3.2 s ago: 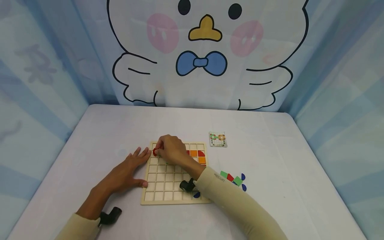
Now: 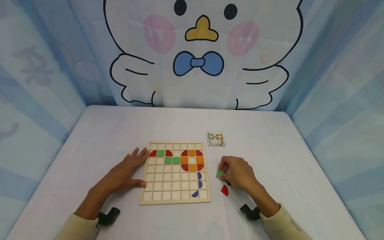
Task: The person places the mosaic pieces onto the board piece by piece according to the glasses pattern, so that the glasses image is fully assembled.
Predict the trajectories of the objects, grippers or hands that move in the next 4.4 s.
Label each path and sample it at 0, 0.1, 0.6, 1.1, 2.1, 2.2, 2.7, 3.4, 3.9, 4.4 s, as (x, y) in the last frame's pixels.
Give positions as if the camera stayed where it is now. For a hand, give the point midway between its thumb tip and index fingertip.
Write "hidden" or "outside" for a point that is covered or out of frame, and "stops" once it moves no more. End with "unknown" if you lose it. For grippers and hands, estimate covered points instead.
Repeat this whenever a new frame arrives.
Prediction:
green square tile: (220, 174) (218, 174) (200, 164) (179, 161) (154, 161) stops
right hand: (220, 174) (219, 173) (202, 164) (182, 161) (157, 159) (155, 158) (154, 158) (163, 160) (192, 162) (219, 176)

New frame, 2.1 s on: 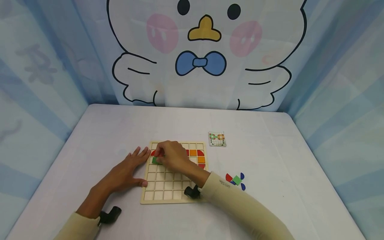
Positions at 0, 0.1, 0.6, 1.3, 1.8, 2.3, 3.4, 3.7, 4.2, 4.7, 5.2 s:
red quarter-circle tile: (226, 191) (226, 191) (226, 191) (226, 191) (226, 191) (226, 191) (223, 193) (213, 185) (190, 174) (168, 169) (153, 168)
right hand: (158, 158) (157, 158) (155, 157) (165, 160) (193, 162) (220, 176) (224, 191) (215, 184) (193, 174) (172, 169) (158, 167)

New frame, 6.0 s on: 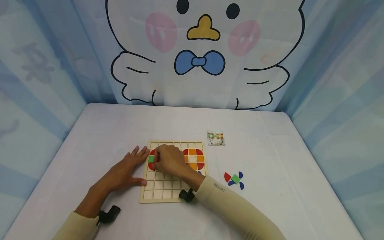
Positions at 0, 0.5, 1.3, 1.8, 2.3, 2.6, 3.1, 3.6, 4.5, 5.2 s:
green square tile: (236, 179) (236, 179) (236, 179) (236, 179) (232, 178) (228, 177) (208, 169) (180, 166) (159, 166) (160, 167)
right hand: (156, 164) (170, 164) (221, 164) (235, 176) (234, 177) (231, 175) (211, 168) (184, 166) (164, 164) (184, 163)

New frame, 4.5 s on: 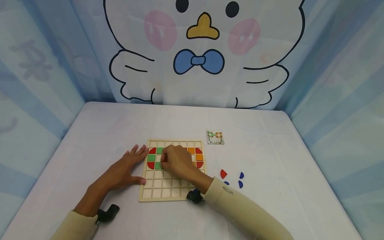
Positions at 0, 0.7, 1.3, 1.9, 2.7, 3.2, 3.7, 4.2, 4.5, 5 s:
red quarter-circle tile: (223, 174) (223, 174) (223, 174) (223, 173) (216, 172) (193, 170) (173, 167) (167, 166) stops
right hand: (163, 163) (183, 162) (219, 166) (222, 172) (215, 171) (195, 168) (176, 165) (170, 164) stops

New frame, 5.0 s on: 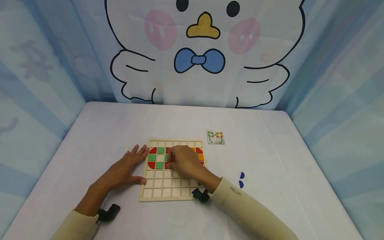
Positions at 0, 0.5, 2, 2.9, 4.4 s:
blue semicircle tile: hidden hidden (224, 182) (203, 174) (156, 172)
right hand: (169, 164) (168, 164) (224, 184) (204, 175) (159, 171)

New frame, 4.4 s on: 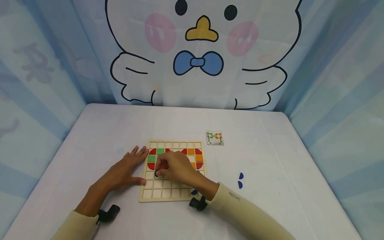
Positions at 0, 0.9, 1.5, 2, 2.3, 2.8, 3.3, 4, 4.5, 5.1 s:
blue semicircle tile: (241, 176) (241, 176) (241, 176) (241, 176) (241, 176) (241, 176) (240, 176) (239, 175) (217, 171) (185, 176)
right hand: (158, 171) (153, 173) (161, 169) (196, 166) (216, 165) (240, 170) (239, 175) (238, 177) (216, 172) (184, 177)

